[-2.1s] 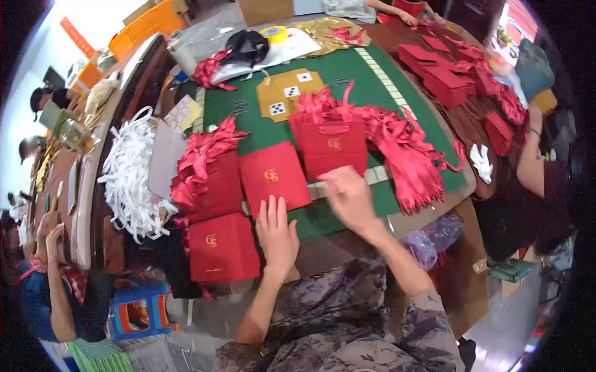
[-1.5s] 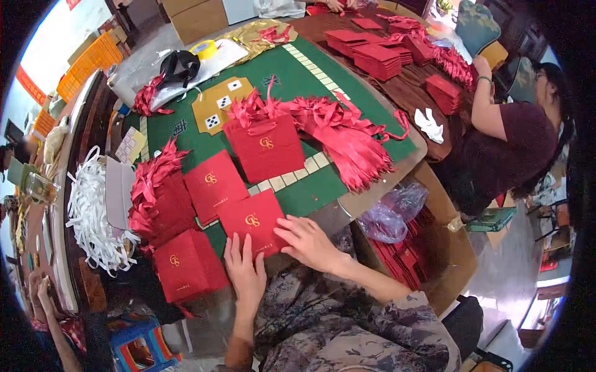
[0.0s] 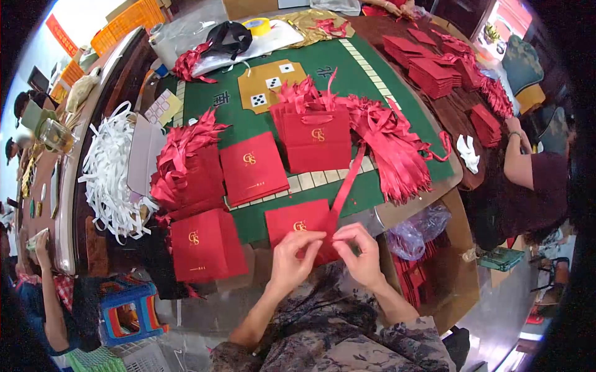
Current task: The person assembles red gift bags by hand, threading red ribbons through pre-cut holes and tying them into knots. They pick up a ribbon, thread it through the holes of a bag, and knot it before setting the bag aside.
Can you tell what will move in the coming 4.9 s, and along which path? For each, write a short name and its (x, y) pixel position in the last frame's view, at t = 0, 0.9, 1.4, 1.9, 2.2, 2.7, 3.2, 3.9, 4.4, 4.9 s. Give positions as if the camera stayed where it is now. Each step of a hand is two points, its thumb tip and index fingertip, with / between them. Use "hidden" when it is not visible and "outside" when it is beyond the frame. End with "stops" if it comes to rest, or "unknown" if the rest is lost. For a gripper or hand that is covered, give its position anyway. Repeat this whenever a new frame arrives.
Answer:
red gift bag with gold logo: (298, 226) (309, 240) (318, 242) (319, 245) (313, 247) (308, 251) (300, 248) (302, 244) (292, 234) (292, 234)
red satin ribbon: (345, 191) (358, 174) (359, 176) (363, 168) (361, 173) (359, 177) (357, 180) (322, 223) (321, 222) (307, 215)
left hand: (319, 242)/(320, 234) (307, 219)/(301, 207) (312, 219)/(314, 210) (312, 228)/(308, 219) (316, 230)/(316, 227) (316, 233)/(315, 225) (308, 230)/(305, 223) (298, 219)/(289, 214) (300, 245)/(299, 234) (291, 255)/(292, 251)
right hand: (332, 246)/(335, 235) (320, 215)/(322, 210) (321, 212)/(325, 208) (322, 210)/(328, 207) (322, 222)/(325, 219) (318, 219)/(320, 221) (310, 214)/(311, 218) (347, 216)/(358, 212) (330, 255)/(337, 249) (294, 249)/(295, 239)

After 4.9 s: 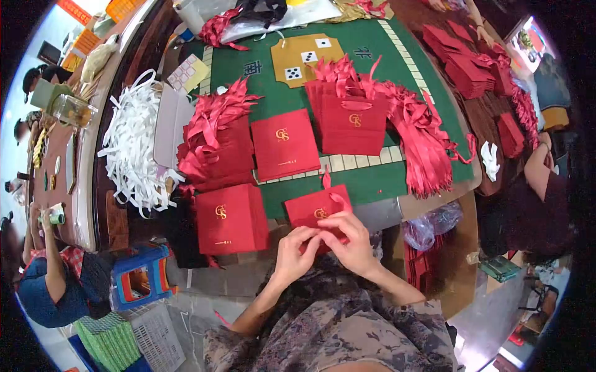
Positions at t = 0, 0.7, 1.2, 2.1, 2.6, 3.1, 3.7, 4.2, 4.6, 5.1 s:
red gift bag with gold logo: (319, 214) (319, 221) (321, 221) (327, 214) (330, 221) (333, 229) (329, 231) (336, 231) stops
red satin ribbon: (337, 200) (350, 198) (356, 202) (352, 197) (338, 179) (347, 233) (340, 239) (346, 225) stops
left hand: (317, 236)/(318, 232) (298, 209)/(297, 198) (301, 208)/(305, 203) (300, 206)/(303, 201) (311, 213)/(310, 206) (317, 217)/(323, 213) (317, 211)/(321, 209) (320, 201)/(316, 193) (331, 189)/(325, 188) (334, 190)/(331, 188)
right hand: (322, 233)/(325, 223) (316, 211)/(318, 203) (314, 211)/(320, 205) (315, 213)/(319, 206) (329, 200)/(334, 195) (329, 210)/(327, 207) (323, 207)/(325, 205) (347, 180)/(355, 180) (344, 186)/(346, 182) (341, 185)/(339, 185)

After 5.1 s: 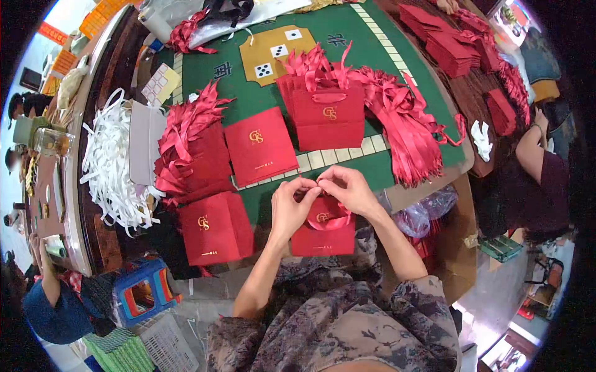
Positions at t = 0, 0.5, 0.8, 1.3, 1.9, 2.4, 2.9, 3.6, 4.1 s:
red gift bag with gold logo: (322, 227) (327, 222) (312, 230) (294, 222) (304, 214) (317, 231) (316, 232) (327, 230) (323, 233)
red satin ribbon: (330, 223) (340, 182) (330, 183) (325, 184) (324, 174) (309, 178) stops
left hand: (314, 189)/(312, 187) (318, 235)/(310, 208) (302, 246)/(292, 220) (292, 255)/(296, 236) (336, 231)/(331, 214) (320, 215)/(310, 200) (315, 213)/(311, 203) (321, 214)/(325, 207) (317, 211)/(320, 207)
right hand: (321, 183)/(320, 183) (350, 149)/(347, 151) (352, 157)/(351, 155) (399, 181)/(403, 179) (351, 219)/(351, 213) (351, 220)/(353, 215) (333, 214)/(335, 209) (333, 212)/(338, 208) (329, 209)/(332, 204)

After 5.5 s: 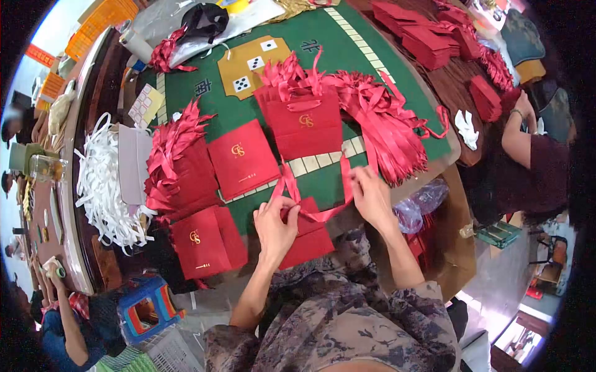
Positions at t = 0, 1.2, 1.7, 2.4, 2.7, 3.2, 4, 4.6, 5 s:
red gift bag with gold logo: (302, 234) (284, 227) (284, 227) (285, 235) (287, 235) (297, 232) (299, 237) (305, 240) (307, 238)
red satin ribbon: (328, 212) (303, 210) (296, 214) (304, 199) (305, 200) (312, 201) (320, 201) (320, 243) (323, 226)
left hand: (297, 208)/(292, 208) (303, 242)/(304, 229) (287, 232)/(291, 229) (266, 223)/(264, 215) (269, 223)/(269, 219) (272, 224)/(274, 220) (282, 230)/(281, 223) (287, 229)/(291, 225) (284, 214)/(285, 206)
right hand: (351, 180)/(352, 174) (310, 246)/(314, 238) (306, 229)/(305, 216) (282, 219)/(284, 213) (286, 221)/(287, 216) (286, 226)/(290, 221) (289, 222)/(294, 216) (299, 222)/(299, 219) (311, 179)/(314, 178)

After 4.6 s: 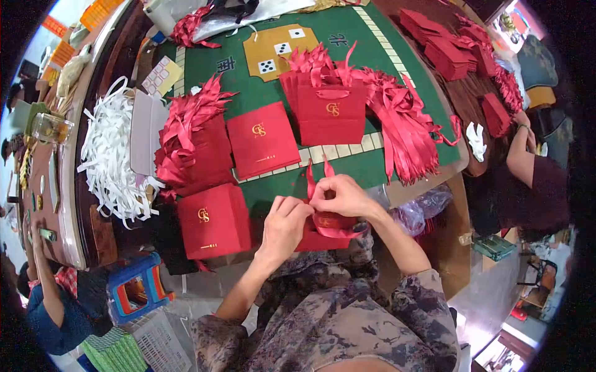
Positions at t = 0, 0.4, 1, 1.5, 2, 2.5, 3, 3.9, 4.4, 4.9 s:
red gift bag with gold logo: (322, 226) (324, 225) (327, 220) (327, 220) (339, 215) (337, 104) (333, 125) stops
red gift bag with gold logo: (263, 139) (263, 139) (263, 139) (263, 139) (263, 139) (263, 139) (260, 133) (291, 191) (316, 213) (321, 214)
red satin ribbon: (317, 173) (319, 171) (324, 161) (324, 161) (350, 159) (334, 39) hidden hidden hidden hidden
red satin ribbon: (335, 231) (337, 215) (337, 217) (338, 217) (352, 172) (341, 65) (331, 95) stops
red satin ribbon: hidden hidden hidden hidden hidden hidden (379, 152) (362, 152) (362, 155) (362, 157)
left hand: (304, 214)/(309, 210) (302, 199)/(304, 191) (321, 181)/(316, 177) (320, 181)/(316, 171) (325, 219)/(320, 192) (328, 111)/(312, 84) (294, 157)/(270, 129) (289, 177)/(277, 156) (312, 199)/(307, 189) (315, 201)/(313, 191)
right hand: (315, 208)/(316, 205) (332, 167)/(334, 167) (332, 178)/(334, 178) (337, 174)/(335, 174) (365, 131)/(362, 131) (391, 162)/(395, 156) (375, 190)/(376, 186) (340, 201)/(342, 197) (324, 198)/(329, 194) (325, 198)/(333, 198)

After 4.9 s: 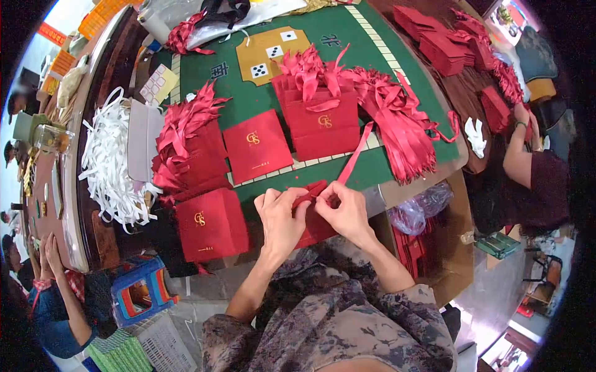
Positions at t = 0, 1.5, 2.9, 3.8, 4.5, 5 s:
red gift bag with gold logo: (313, 217) (316, 229) (290, 213) (290, 218) (307, 211) (312, 203)
red satin ribbon: (354, 158) (335, 201) (300, 199) (292, 189) (311, 186) (310, 181)
left hand: (307, 203)/(304, 193) (316, 209)/(314, 206) (302, 232)/(299, 223) (267, 217)/(261, 203) (275, 207)/(276, 203) (280, 206)/(281, 201)
right hand: (318, 200)/(325, 200) (325, 174)/(326, 173) (311, 226)/(317, 217) (290, 216)/(287, 210) (295, 210)/(298, 205) (291, 209)/(296, 202)

